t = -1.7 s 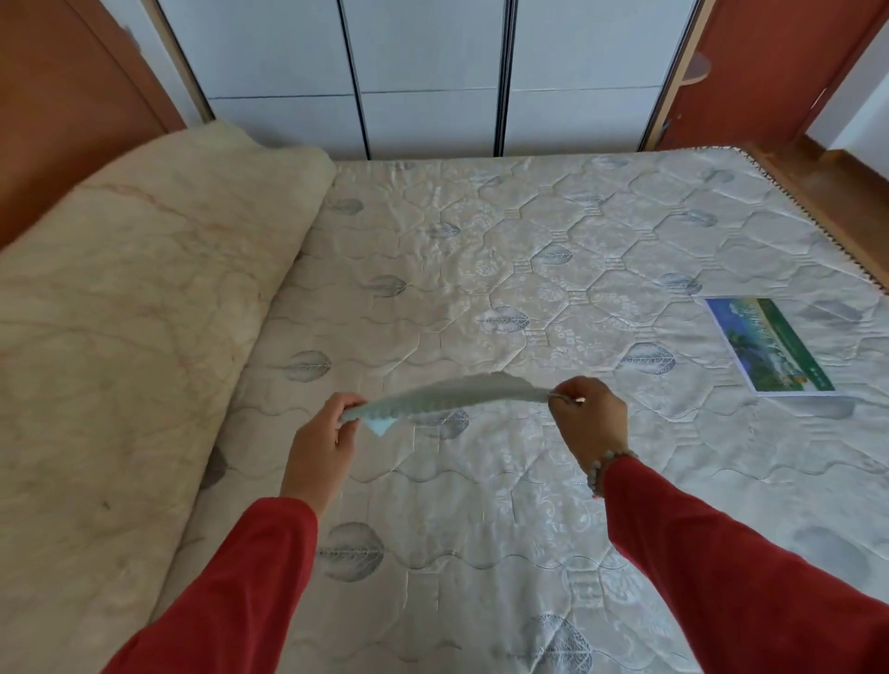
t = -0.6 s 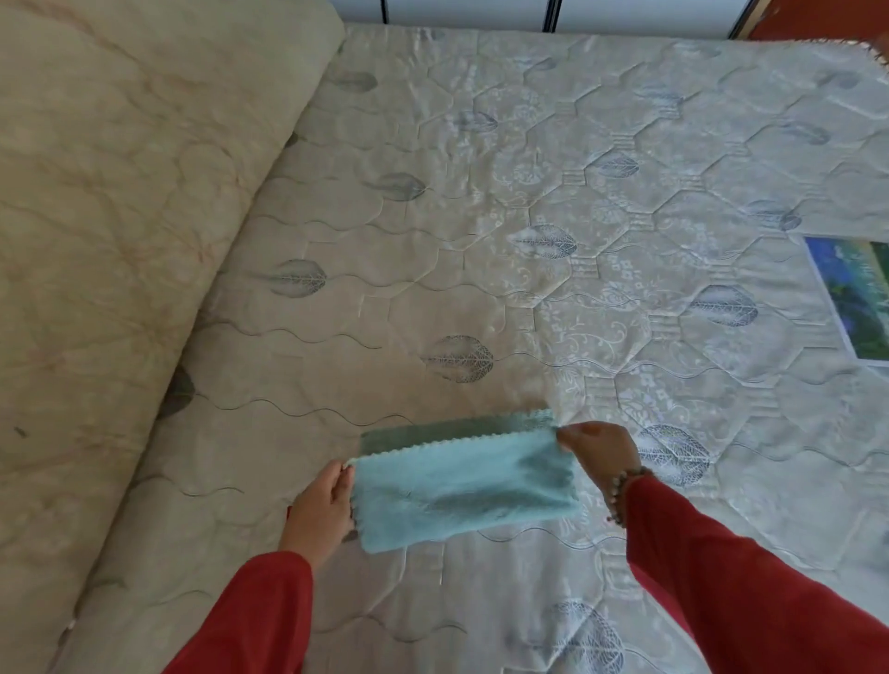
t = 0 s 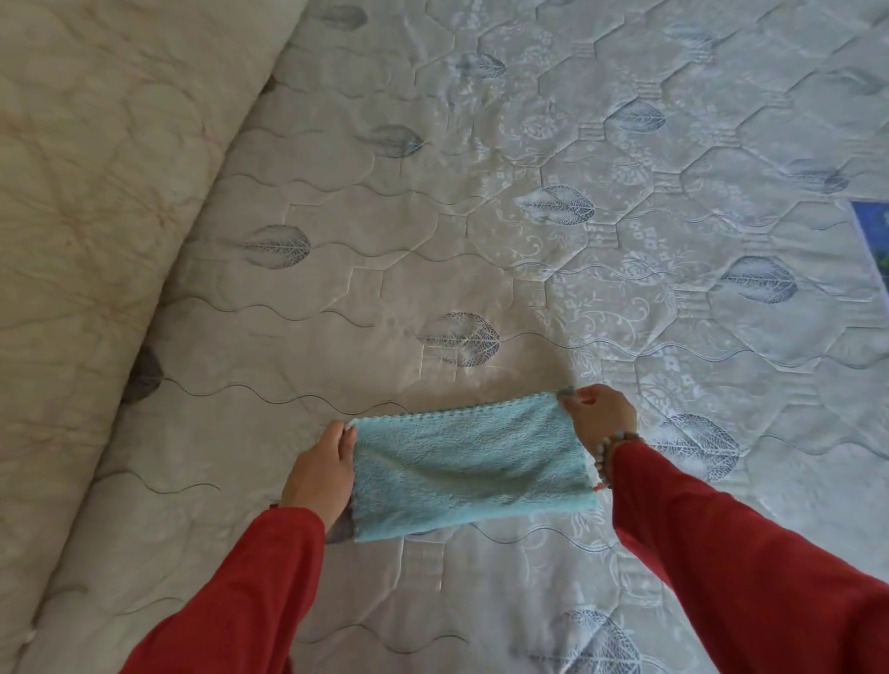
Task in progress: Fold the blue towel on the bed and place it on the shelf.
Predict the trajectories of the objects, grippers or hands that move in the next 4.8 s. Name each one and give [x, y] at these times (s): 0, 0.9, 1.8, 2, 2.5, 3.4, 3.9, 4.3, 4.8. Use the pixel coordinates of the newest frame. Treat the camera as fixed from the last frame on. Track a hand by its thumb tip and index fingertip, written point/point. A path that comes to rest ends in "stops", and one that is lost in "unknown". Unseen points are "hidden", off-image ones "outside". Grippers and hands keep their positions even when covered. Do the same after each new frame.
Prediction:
light blue towel: [469, 466] [474, 457] [408, 456] [392, 470] [399, 469] [494, 439] hidden hidden hidden
left hand: [351, 425]/[352, 445] [480, 490]/[456, 437] [365, 456]/[375, 470] [338, 460]/[334, 434] [386, 487]/[364, 449] [452, 440]/[486, 416] unknown
right hand: [562, 389]/[571, 399] [537, 450]/[548, 447] [356, 491]/[367, 479] [401, 459]/[410, 438] [423, 461]/[441, 415] [549, 422]/[501, 410] unknown

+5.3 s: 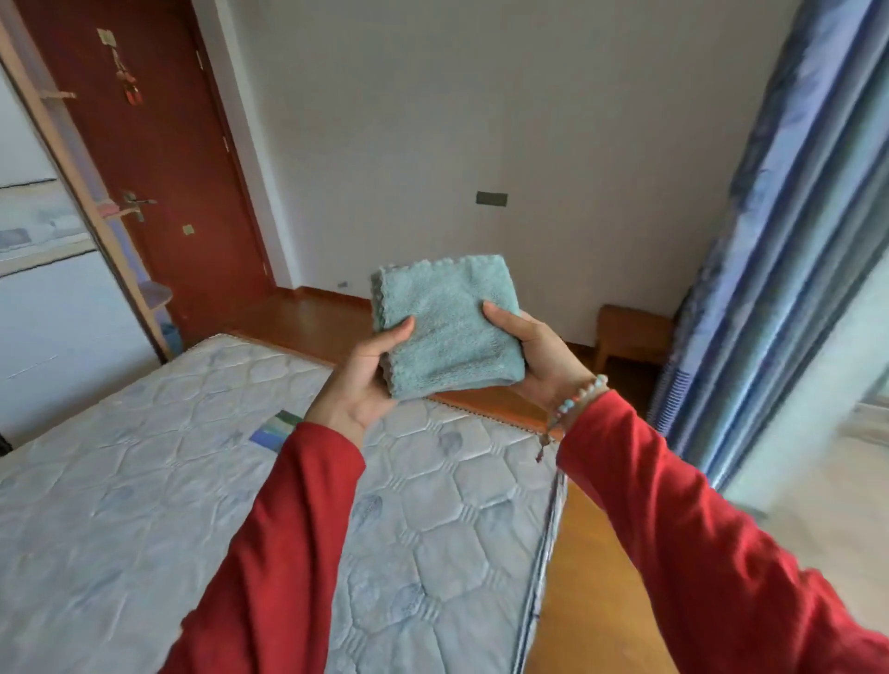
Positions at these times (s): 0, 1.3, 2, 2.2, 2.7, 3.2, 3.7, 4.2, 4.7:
light blue towel: [447, 325] [678, 276] [669, 249] [658, 242] [594, 228] [510, 223] [457, 213] [411, 210] [365, 206]
left hand: [422, 326]/[441, 317] [662, 270]/[665, 271] [658, 244]/[657, 246] [647, 237]/[645, 240] [587, 225]/[587, 228] [504, 220]/[501, 224] [453, 211]/[448, 216] [406, 208]/[403, 211] [359, 204]/[358, 208]
right hand: [478, 312]/[459, 313] [701, 268]/[684, 274] [686, 239]/[673, 247] [673, 231]/[661, 239] [603, 220]/[594, 227] [517, 214]/[509, 221] [462, 204]/[454, 211] [415, 201]/[408, 207] [368, 199]/[363, 206]

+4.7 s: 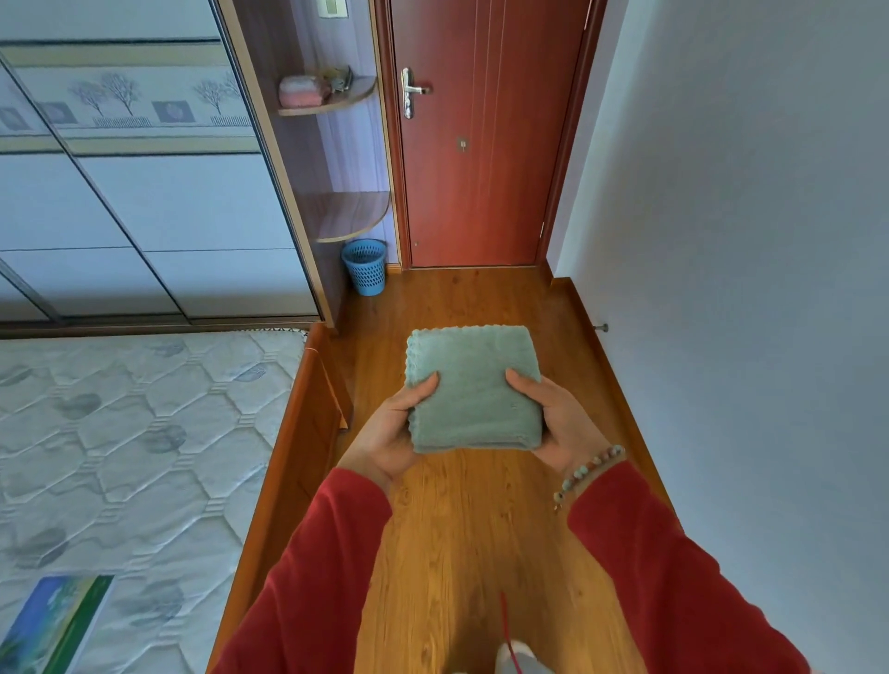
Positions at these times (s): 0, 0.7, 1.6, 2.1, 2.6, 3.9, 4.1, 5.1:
light blue towel: [474, 388] [469, 217] [430, 135] [425, 102] [395, 87] [305, 69] stops
stack of folded pink and white towels: [301, 92] [301, 92] [301, 92] [301, 92] [301, 92] [301, 92] [301, 92] [322, 100]
left hand: [440, 381]/[456, 373] [452, 208]/[459, 212] [418, 129]/[425, 137] [413, 101]/[421, 105] [385, 89]/[394, 87] [296, 75]/[282, 75] [289, 55]/[275, 57] [299, 75]/[293, 80]
right hand: [504, 375]/[491, 369] [486, 204]/[478, 211] [440, 124]/[435, 134] [432, 92]/[426, 101] [400, 81]/[393, 89] [300, 66]/[294, 67] [293, 49]/[287, 52] [300, 67]/[297, 87]

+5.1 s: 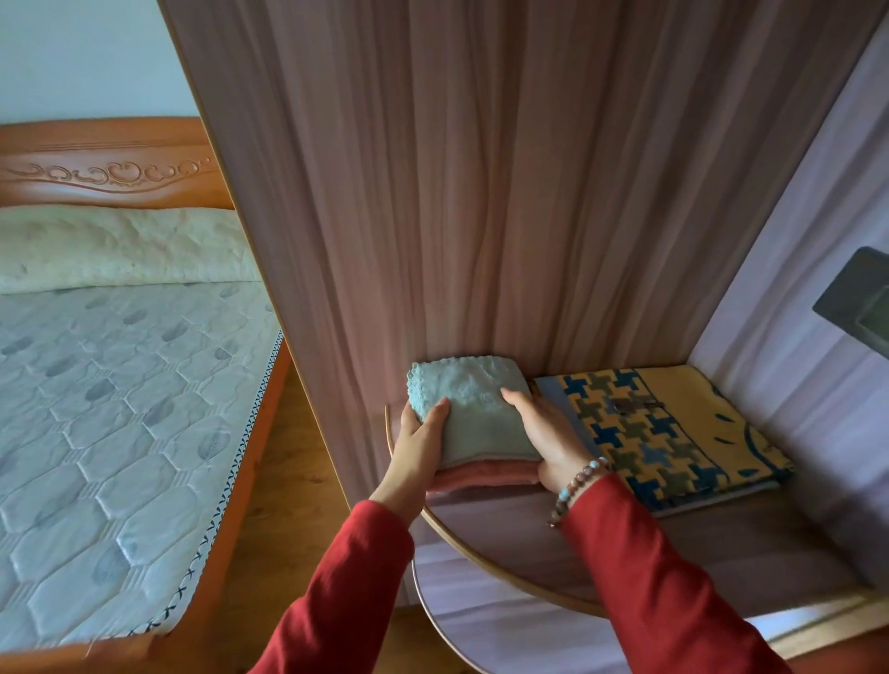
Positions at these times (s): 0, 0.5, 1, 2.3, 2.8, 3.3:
light blue towel: [472, 409] [471, 409] [502, 384] [704, 359] stops
stack of folded pink and white towels: [482, 474] [473, 476] [495, 452] [661, 415] [659, 426] [661, 425]
left hand: [446, 402]/[443, 395] [449, 401]/[445, 422] [478, 371]/[489, 389] [630, 323]/[660, 345] [654, 343]/[656, 358] [653, 363]/[651, 350]
right hand: [497, 385]/[498, 398] [489, 392]/[489, 410] [529, 368]/[501, 387] [723, 385]/[717, 373] [744, 375]/[723, 395] [745, 364]/[725, 387]

